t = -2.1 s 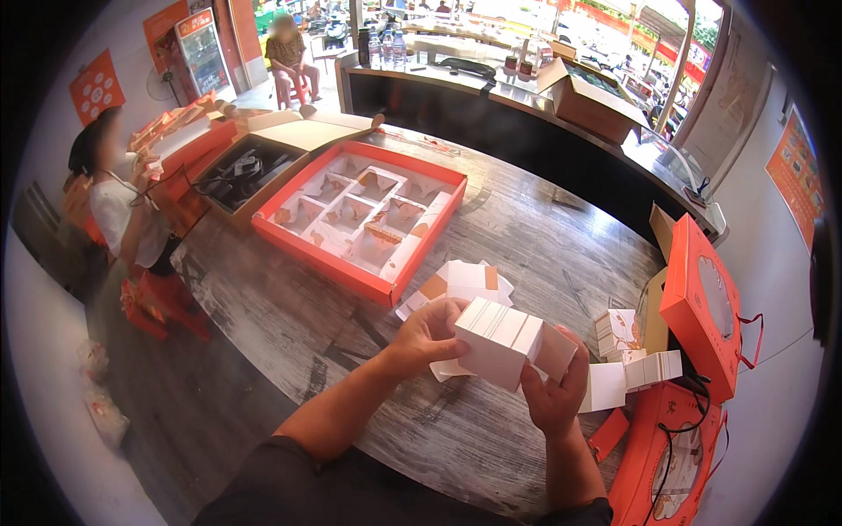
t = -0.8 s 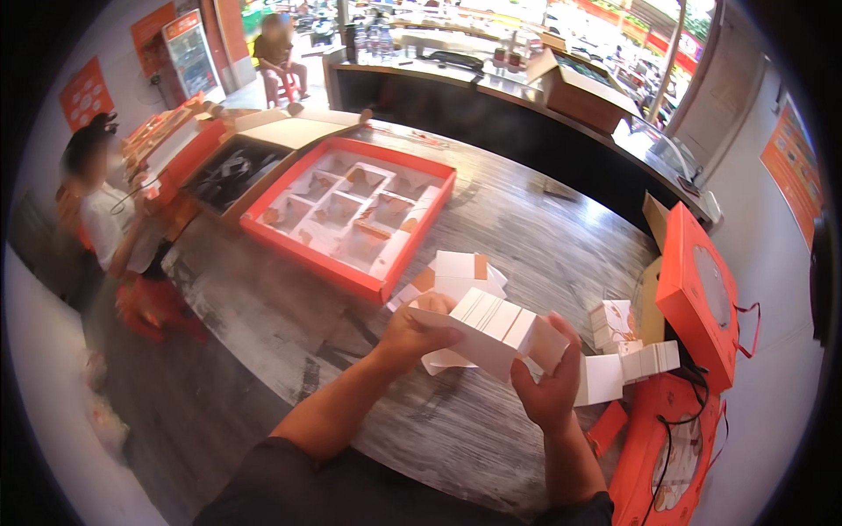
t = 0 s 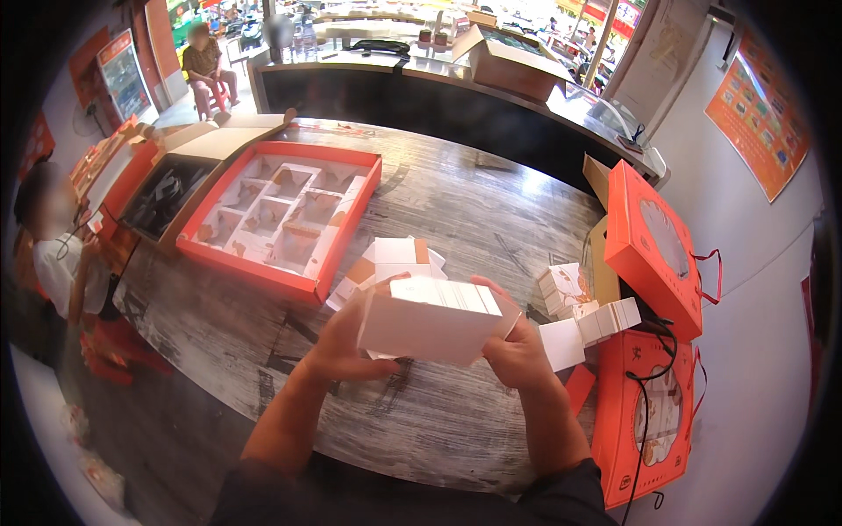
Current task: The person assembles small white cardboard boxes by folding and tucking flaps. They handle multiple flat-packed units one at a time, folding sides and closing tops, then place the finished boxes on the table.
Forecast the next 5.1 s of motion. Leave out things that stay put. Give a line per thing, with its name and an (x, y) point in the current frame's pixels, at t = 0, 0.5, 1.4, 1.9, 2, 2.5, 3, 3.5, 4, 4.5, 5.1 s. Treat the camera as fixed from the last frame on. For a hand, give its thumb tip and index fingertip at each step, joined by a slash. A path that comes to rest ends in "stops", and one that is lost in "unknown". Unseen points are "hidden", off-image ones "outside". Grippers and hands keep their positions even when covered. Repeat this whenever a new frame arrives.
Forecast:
white striped cardboard box: (432, 320) (386, 315) (410, 305) (443, 299) (445, 298) (457, 299) (413, 284) (402, 287) (420, 271) stops
white box with orange band: (620, 314) (620, 314) (620, 314) (620, 314) (620, 314) (620, 314) (620, 314) (602, 317) (482, 306) (440, 307) (438, 308)
left hand: (397, 367)/(397, 292) (399, 332)/(386, 278) (405, 323)/(372, 268) (405, 334)/(408, 305) (398, 329)/(397, 297) (422, 353)/(425, 307) (420, 342)/(422, 293) (417, 341)/(410, 297) (395, 331)/(403, 289) (413, 338)/(398, 281) (401, 332)/(397, 289)
right hand: (472, 339)/(472, 282) (469, 359)/(467, 301) (479, 312)/(483, 291) (475, 315)/(481, 294) (471, 317)/(476, 295) (448, 326)/(447, 305) (607, 342)/(631, 281) (614, 330)/(615, 290) (495, 312)/(515, 264) (461, 326)/(478, 286) (455, 346)/(471, 298)

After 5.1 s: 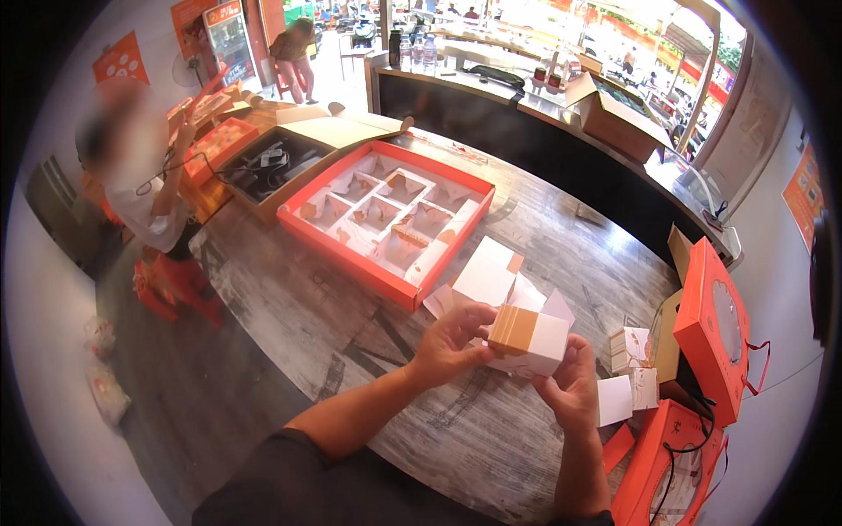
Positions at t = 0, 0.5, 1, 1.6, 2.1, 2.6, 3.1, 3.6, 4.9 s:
white box with orange band: (529, 341) (540, 347) (540, 346) (530, 355) (532, 360) (527, 344) (527, 341) (529, 346) (513, 339)
left hand: (491, 354)/(497, 314) (498, 362)/(509, 320) (499, 368)/(510, 322) (493, 384)/(498, 339) (499, 389)/(491, 351) (493, 351)/(484, 341) (496, 353)/(496, 336) (497, 361)/(502, 337) (475, 327)/(475, 290)
right hand: (532, 378)/(556, 338) (536, 370)/(566, 323) (537, 370)/(569, 326) (529, 382)/(565, 342) (535, 390)/(565, 347) (549, 377)/(564, 343) (554, 372)/(567, 339) (556, 375)/(569, 330) (534, 379)/(541, 375)

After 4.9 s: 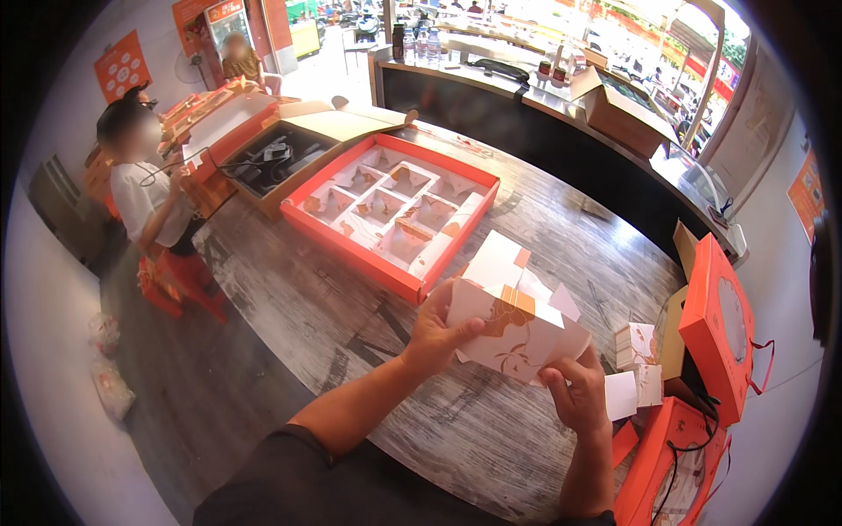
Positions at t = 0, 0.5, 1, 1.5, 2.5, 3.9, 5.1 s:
white box with orange band: (518, 334) (524, 334) (524, 337) (536, 324) (540, 328) (549, 337) (529, 344)
left hand: (480, 322)/(480, 284) (489, 336)/(487, 297) (489, 334)/(487, 292) (498, 363)/(499, 295) (495, 348)/(501, 318) (505, 345)/(509, 300) (504, 371)/(510, 341)
right hand: (539, 375)/(546, 372) (548, 364)/(581, 318) (537, 372)/(566, 324) (556, 360)/(589, 318) (553, 362)/(598, 324) (563, 342)/(573, 326) (601, 388)/(628, 350)

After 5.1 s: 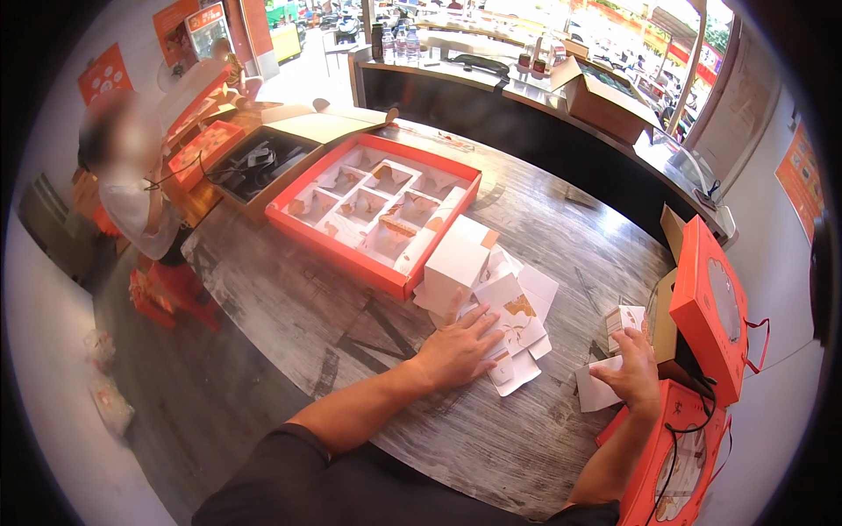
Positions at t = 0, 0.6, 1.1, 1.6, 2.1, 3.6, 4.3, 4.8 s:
white box with orange band: (509, 329) (470, 288) stops
white box with pastry picture: (599, 385) (589, 386) (584, 390) (576, 381) (417, 372) (420, 341) (434, 335) (438, 340)
left hand: (495, 362)/(500, 331) (494, 379)/(504, 337) (494, 379)/(501, 337) (504, 369)/(509, 334) (502, 389)/(515, 315) (482, 328)/(495, 300) (489, 340)/(496, 301) (496, 355)/(498, 315)
right hand: (594, 374)/(619, 334) (578, 387)/(591, 345) (583, 389)/(600, 343) (597, 372)/(609, 331) (558, 365)/(572, 321) (550, 360)/(574, 313) (549, 364)/(571, 311) (575, 364)/(589, 309)

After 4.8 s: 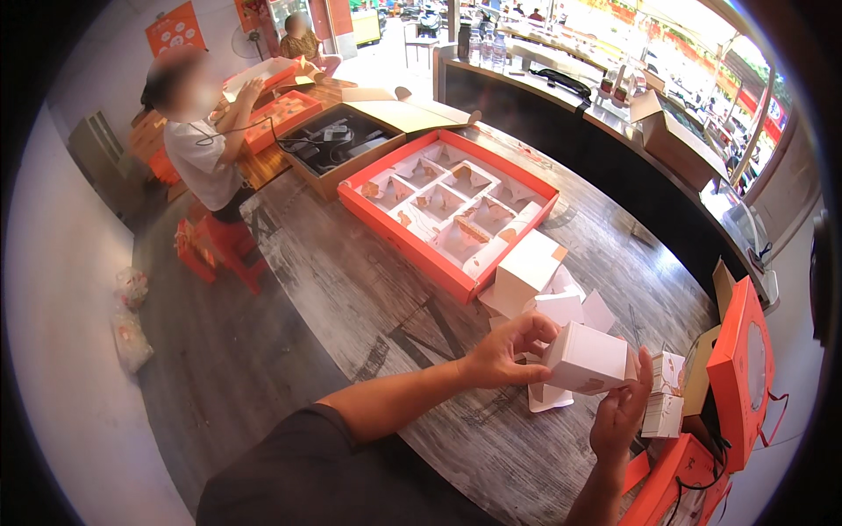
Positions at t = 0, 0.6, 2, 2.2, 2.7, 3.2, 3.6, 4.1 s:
white box with pastry picture: (587, 360) (581, 371) (575, 365) (573, 351) (574, 361) (572, 365) (570, 344) (545, 351)
left hand: (547, 376)/(557, 337) (545, 384)/(554, 346) (547, 397)/(567, 334) (546, 383)/(562, 329) (543, 366)/(556, 335) (549, 360)/(552, 324) (548, 350)/(564, 324) (538, 370)/(553, 364)
right hand: (614, 400)/(640, 348) (606, 384)/(624, 363) (613, 383)/(633, 362) (593, 398)/(625, 356) (607, 393)/(609, 377) (593, 384)/(608, 353) (590, 368)/(597, 346) (569, 384)/(585, 353)

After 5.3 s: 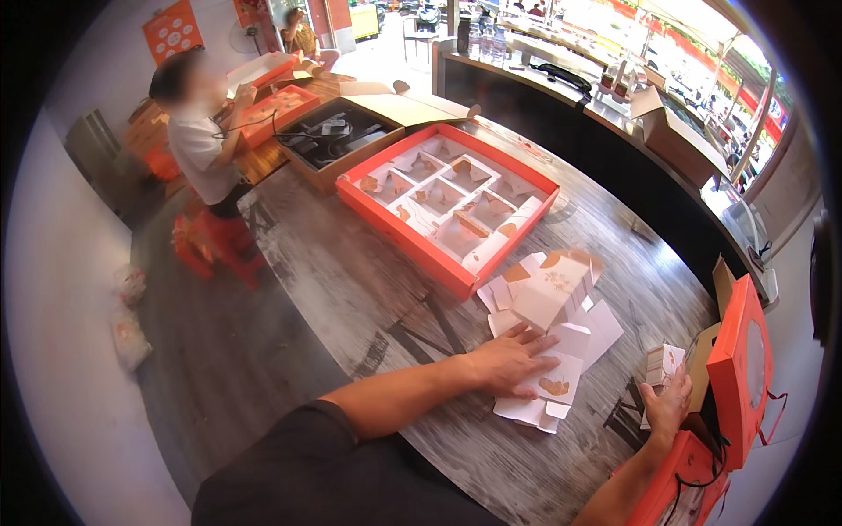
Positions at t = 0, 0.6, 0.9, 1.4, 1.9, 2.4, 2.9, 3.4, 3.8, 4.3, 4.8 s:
white striped cardboard box: (658, 406) (658, 406) (657, 420) (603, 381) (603, 373) (576, 363) (581, 351) (579, 351) (577, 347) (574, 343) (573, 341)
left hand: (532, 397)/(555, 361) (532, 389)/(550, 355) (536, 386)/(538, 368) (546, 411)/(572, 353) (543, 415)/(579, 348) (525, 340)/(556, 347) (546, 347)/(557, 318) (540, 353)/(552, 325) (538, 356)/(547, 323) (538, 346)/(546, 317) (538, 344)/(549, 316)
right hand: (645, 391)/(682, 365) (653, 404)/(687, 374) (653, 418)/(677, 386) (602, 398)/(628, 351) (575, 402)/(610, 350) (564, 398)/(592, 363) (587, 379)/(608, 350) (586, 377)/(605, 351) (593, 380)/(607, 346) stops

